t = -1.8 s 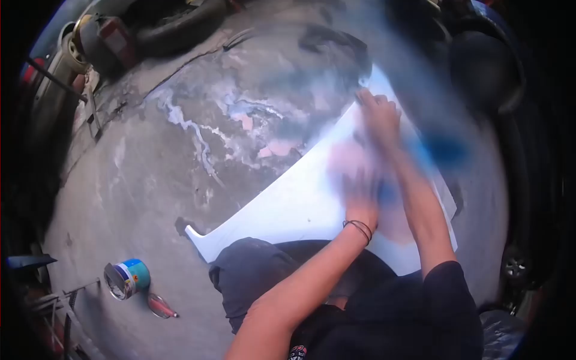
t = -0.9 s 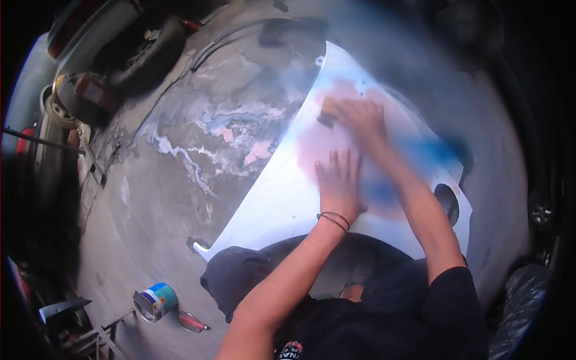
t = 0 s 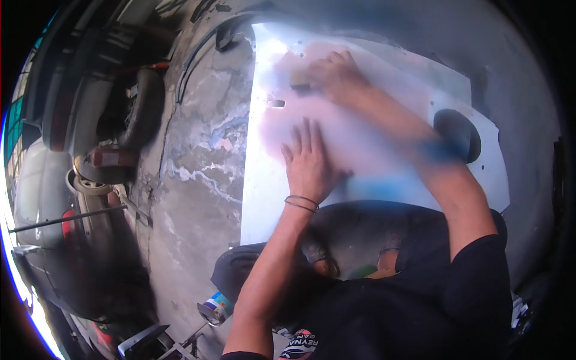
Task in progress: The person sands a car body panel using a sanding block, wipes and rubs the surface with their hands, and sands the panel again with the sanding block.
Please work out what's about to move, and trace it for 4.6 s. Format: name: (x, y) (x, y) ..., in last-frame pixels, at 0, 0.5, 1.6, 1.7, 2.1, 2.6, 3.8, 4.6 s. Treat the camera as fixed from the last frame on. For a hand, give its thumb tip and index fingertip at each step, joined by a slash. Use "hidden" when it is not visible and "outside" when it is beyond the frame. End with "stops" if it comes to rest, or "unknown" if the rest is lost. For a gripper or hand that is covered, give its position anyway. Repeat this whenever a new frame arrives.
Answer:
tan sanding block: (301, 81) (318, 83) (396, 108) (413, 121) (398, 112) (379, 86) (356, 37) (365, 47)
right hand: (320, 85)/(310, 73) (334, 86)/(323, 76) (409, 112)/(396, 101) (425, 125)/(410, 120) (411, 119)/(398, 106) (392, 92)/(378, 89) (359, 47)/(357, 36) (373, 56)/(367, 46)

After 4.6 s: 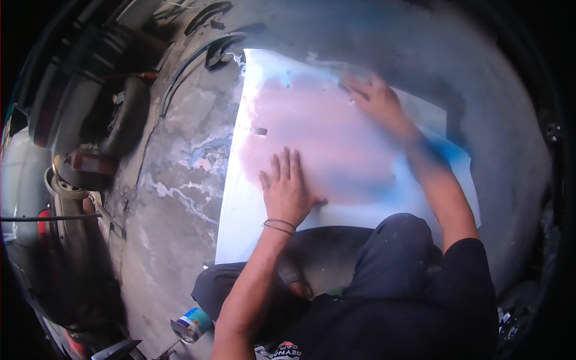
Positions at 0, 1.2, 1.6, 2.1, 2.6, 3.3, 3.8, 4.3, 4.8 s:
tan sanding block: (349, 84) (364, 109) (370, 120) (395, 130) (334, 93) (324, 68) (315, 81) (317, 81) (310, 66)
right hand: (355, 93)/(350, 83) (377, 118)/(366, 108) (380, 132)/(367, 120) (403, 144)/(391, 128) (344, 101)/(331, 89) (317, 74)/(320, 66) (315, 84)/(322, 75) (318, 89)/(322, 79) (311, 75)/(308, 63)

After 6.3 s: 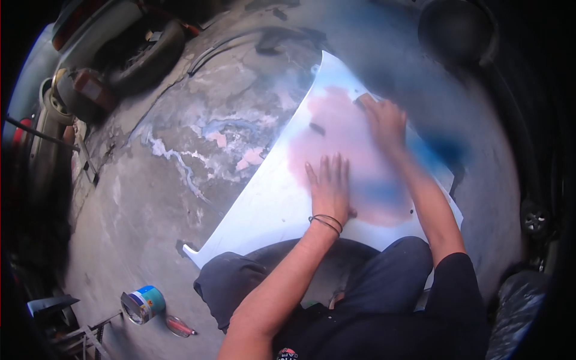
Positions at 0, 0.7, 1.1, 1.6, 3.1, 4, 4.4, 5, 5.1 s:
tan sanding block: (365, 102) (369, 98) (381, 97) (393, 116) (368, 98) (332, 93) (330, 93) (326, 81) (348, 90)
right hand: (369, 114)/(367, 100) (372, 104)/(373, 94) (376, 105)/(378, 95) (399, 123)/(391, 111) (373, 110)/(368, 98) (344, 99)/(339, 87) (336, 101)/(328, 90) (336, 85)/(329, 75) (353, 98)/(344, 92)

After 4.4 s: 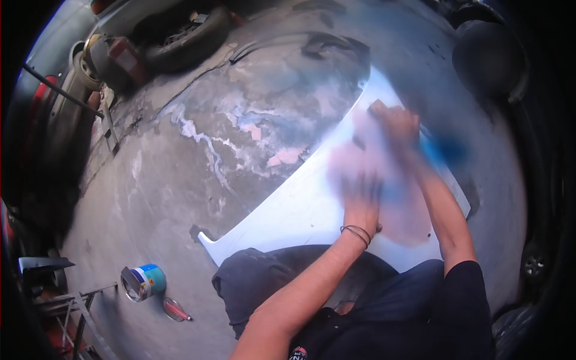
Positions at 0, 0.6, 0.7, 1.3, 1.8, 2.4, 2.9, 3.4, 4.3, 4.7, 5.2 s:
tan sanding block: (378, 110) (376, 97) (395, 110) (384, 105) (373, 92) (383, 113) (391, 106) (394, 107) (384, 105) (380, 101) (374, 100)
right hand: (383, 118)/(377, 106) (385, 103)/(380, 92) (398, 118)/(390, 111) (390, 114)/(384, 104) (381, 101)/(375, 93) (390, 119)/(382, 111) (399, 116)/(392, 107) (402, 120)/(396, 109) (388, 115)/(385, 108) (384, 110)/(380, 99) (383, 110)/(376, 101)

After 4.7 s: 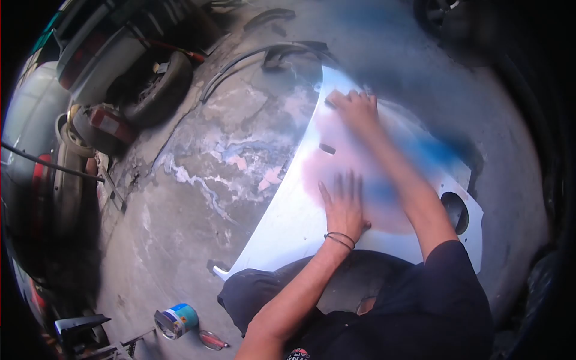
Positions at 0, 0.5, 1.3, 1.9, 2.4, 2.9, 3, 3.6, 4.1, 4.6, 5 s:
tan sanding block: (335, 100) (330, 100) (328, 103) (318, 93) (325, 105) (327, 102) (338, 97) (330, 101) (337, 99) (324, 108) (341, 110)
right hand: (342, 107)/(335, 98) (341, 108)/(332, 101) (338, 107)/(328, 101) (328, 106)/(325, 95) (337, 113)/(332, 103) (336, 111)/(332, 101) (342, 108)/(340, 97) (338, 113)/(330, 101) (338, 112)/(333, 101) (335, 112)/(328, 102) (349, 115)/(338, 105)

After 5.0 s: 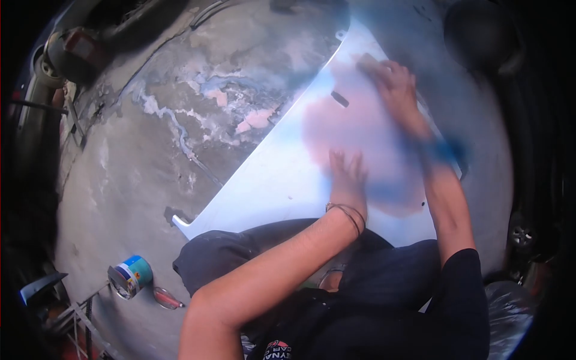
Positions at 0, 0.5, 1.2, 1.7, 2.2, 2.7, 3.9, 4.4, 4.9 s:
tan sanding block: (367, 65) (362, 50) (374, 63) hidden hidden hidden hidden hidden hidden
left hand: (358, 189)/(361, 168) (361, 189)/(365, 168) (351, 214)/(368, 170) (343, 212)/(362, 168) (353, 249)/(369, 214) (387, 246)/(390, 218) (376, 112)/(375, 113) (430, 197)/(440, 178) (420, 203)/(428, 179)
right hand: (375, 74)/(366, 59) (370, 64)/(362, 51) (375, 76)/(375, 62) (474, 241)/(475, 225) (367, 297)/(369, 293) (388, 304)/(387, 304) (474, 189)/(479, 176) (478, 183)/(482, 173) (486, 190)/(487, 186)

